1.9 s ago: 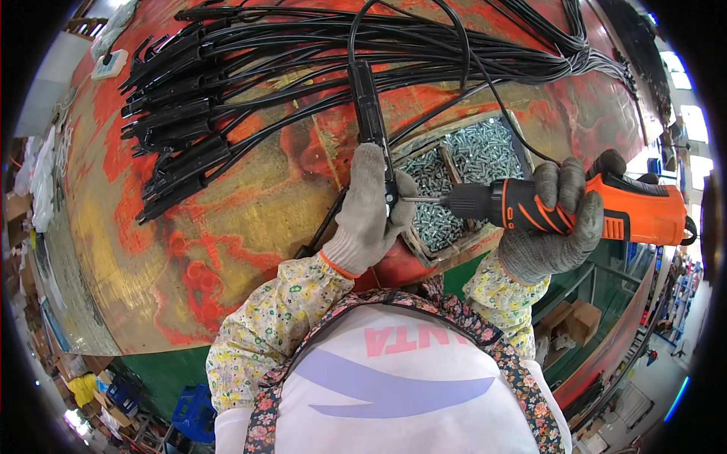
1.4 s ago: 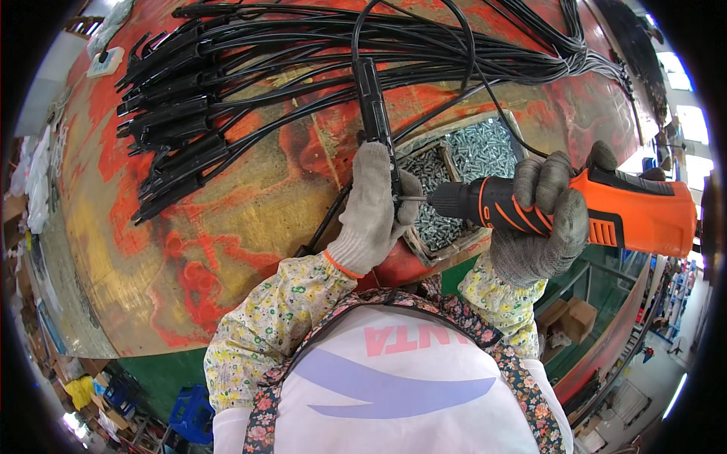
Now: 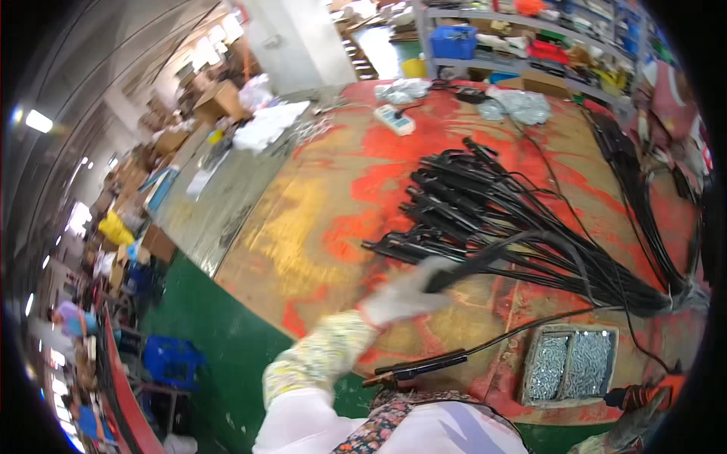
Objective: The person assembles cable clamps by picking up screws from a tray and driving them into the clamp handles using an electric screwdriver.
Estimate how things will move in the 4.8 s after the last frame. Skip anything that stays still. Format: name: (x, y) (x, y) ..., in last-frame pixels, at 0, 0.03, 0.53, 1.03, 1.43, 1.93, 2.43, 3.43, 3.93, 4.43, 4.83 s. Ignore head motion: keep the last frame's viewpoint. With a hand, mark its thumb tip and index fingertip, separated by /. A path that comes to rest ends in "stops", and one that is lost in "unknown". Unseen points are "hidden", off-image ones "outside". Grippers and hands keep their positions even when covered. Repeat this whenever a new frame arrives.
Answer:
orange electric screwdriver: (647, 394) (648, 398) (594, 329) (582, 359) (582, 359) (582, 359) (582, 359) (582, 359) (582, 359) (582, 359) (575, 357)
black cable clamp: (460, 271) (446, 268) (442, 204) (450, 216) stops
black cable clamp: (418, 367) (418, 367) (418, 367) (411, 379) (433, 332) (520, 311) (522, 312) (490, 308) (513, 303) (501, 268) (504, 266)
left hand: (470, 297)/(473, 272) (442, 288)/(446, 249) (416, 216)/(429, 193) (391, 387)/(393, 380) (418, 333)/(413, 332) (547, 300)/(554, 270) (564, 286)/(577, 258) (559, 275)/(565, 249) (566, 273)/(574, 250) (544, 280)/(551, 292) (558, 289)/(555, 301)
right hand: (628, 399)/(646, 377) (632, 399)/(648, 380) (597, 350)/(608, 322) (504, 392)/(512, 358) (479, 366)/(484, 329) (617, 239)/(597, 233) (607, 239)/(599, 243) (584, 233)/(574, 234) (610, 228)/(601, 230) (601, 297)/(626, 271) (570, 383)/(595, 371)

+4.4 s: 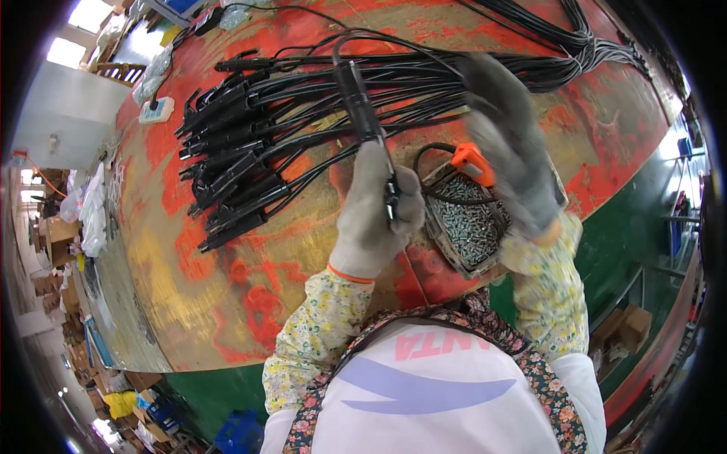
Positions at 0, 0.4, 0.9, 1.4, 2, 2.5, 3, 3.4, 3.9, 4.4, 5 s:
orange electric screwdriver: (477, 167) (501, 181) (611, 172) (602, 191) (584, 189) (604, 196) (556, 188) (560, 193) (573, 222) (565, 205) (634, 161)
black cable clamp: (369, 134) (367, 133) (364, 158) (400, 159) (401, 156) (416, 169) (410, 169) (411, 168) (416, 166) (411, 163) (406, 161)
left hand: (371, 150)/(400, 149) (391, 153)/(404, 164) (406, 189)/(389, 168) (432, 182)/(429, 190) (434, 189)/(426, 191) (405, 187)/(444, 218) (392, 185)/(430, 189) (398, 185)/(432, 189) (403, 182)/(449, 216) (410, 181)/(434, 196) (414, 185)/(432, 204)
right hand: (464, 120)/(481, 59) (517, 210)/(537, 181) (635, 173)/(609, 134) (596, 185)/(605, 155) (569, 179)/(578, 153) (636, 186)/(630, 149) (578, 167)/(567, 147) (581, 178)/(575, 153) (564, 223)/(591, 138) (530, 200)/(549, 126) (625, 141)/(646, 114)

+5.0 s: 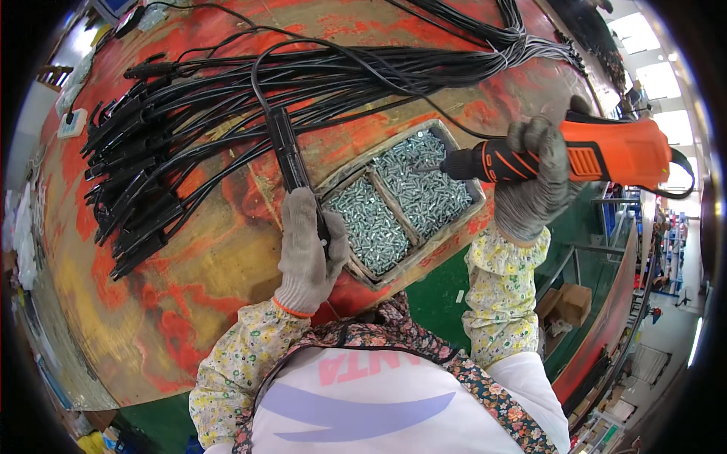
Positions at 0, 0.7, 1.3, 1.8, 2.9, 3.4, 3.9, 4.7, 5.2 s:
orange electric screwdriver: (562, 154) (535, 134) (547, 142) (470, 153) (467, 202) (426, 163) (443, 140) (540, 222) (495, 184)
black cable clamp: (293, 170) (294, 169) (295, 171) (301, 170) (313, 168) (318, 171) (300, 160) (170, 278) (170, 278)
left hand: (302, 196)/(325, 214) (342, 206)/(329, 204) (349, 210)/(326, 203) (347, 207)/(323, 195) (354, 212)/(315, 191) (357, 212)/(327, 196) (349, 199)/(329, 183) (266, 261)/(264, 244) (359, 275)/(330, 256)
right hand: (552, 131)/(579, 101) (517, 112)/(537, 96) (555, 127)/(561, 107) (494, 124)/(486, 103) (460, 240)/(493, 112) (436, 152)/(418, 88) (362, 147)/(377, 104) (517, 224)/(547, 193) (472, 196)/(502, 171)

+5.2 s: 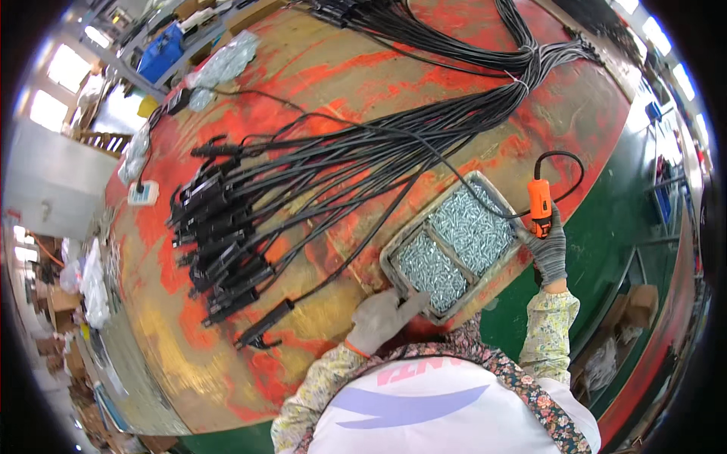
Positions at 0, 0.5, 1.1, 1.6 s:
orange electric screwdriver: (541, 216) (533, 223) (520, 205) (504, 99)
two-compartment tray of screws: (452, 246) (458, 260) (457, 253) (428, 136)
left hand: (429, 314)/(404, 300) (425, 287)/(401, 302) (430, 294)/(413, 298) (383, 152)/(374, 159)
right hand: (522, 231)/(545, 202) (518, 240)/(531, 212) (517, 233)/(514, 191) (497, 115)/(497, 88)

